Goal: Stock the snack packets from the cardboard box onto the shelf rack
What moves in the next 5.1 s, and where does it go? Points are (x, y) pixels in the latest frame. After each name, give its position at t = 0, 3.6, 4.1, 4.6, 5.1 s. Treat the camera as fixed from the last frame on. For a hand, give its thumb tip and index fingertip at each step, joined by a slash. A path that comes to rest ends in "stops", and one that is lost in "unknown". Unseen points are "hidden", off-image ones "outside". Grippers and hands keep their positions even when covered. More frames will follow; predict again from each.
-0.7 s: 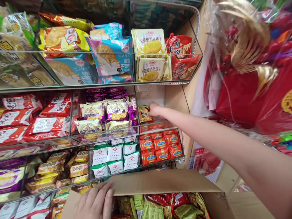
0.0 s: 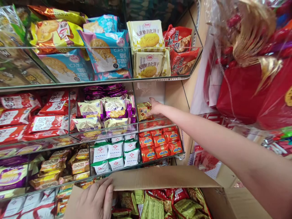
yellow walnut cookie packet: hidden (153, 103) (142, 113) (144, 113) (149, 116)
left hand: (108, 195)/(112, 184) (111, 175)/(112, 170) unknown
right hand: (145, 116)/(149, 100) (157, 105)/(153, 96) (144, 120)/(143, 107) (141, 110)/(144, 96) outside

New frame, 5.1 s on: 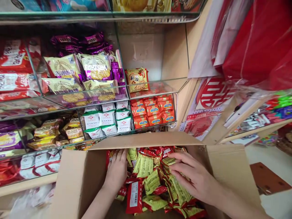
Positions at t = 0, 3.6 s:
right hand: (178, 173)/(172, 172) (150, 134)/(145, 131)

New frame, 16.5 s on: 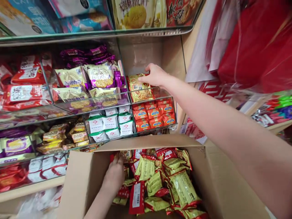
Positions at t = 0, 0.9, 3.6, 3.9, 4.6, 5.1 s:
yellow walnut cookie packet: hidden (141, 157) (139, 87) (139, 86) stops
red walnut cookie packet: hidden hidden hidden hidden (138, 165) (148, 151)
left hand: (122, 163)/(124, 156) (142, 156)/(134, 152) unknown

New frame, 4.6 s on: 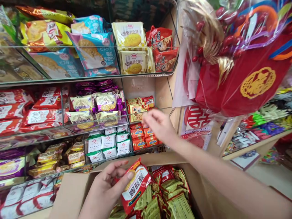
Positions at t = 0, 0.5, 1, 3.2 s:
red walnut cookie packet: (135, 185) (144, 170) (156, 171) (151, 110)
left hand: (130, 173)/(126, 164) (131, 157)/(130, 164) (139, 156)/(139, 151) unknown
right hand: (143, 114)/(143, 121) (150, 144)/(158, 156) (149, 146)/(160, 155) (145, 108)/(143, 98)

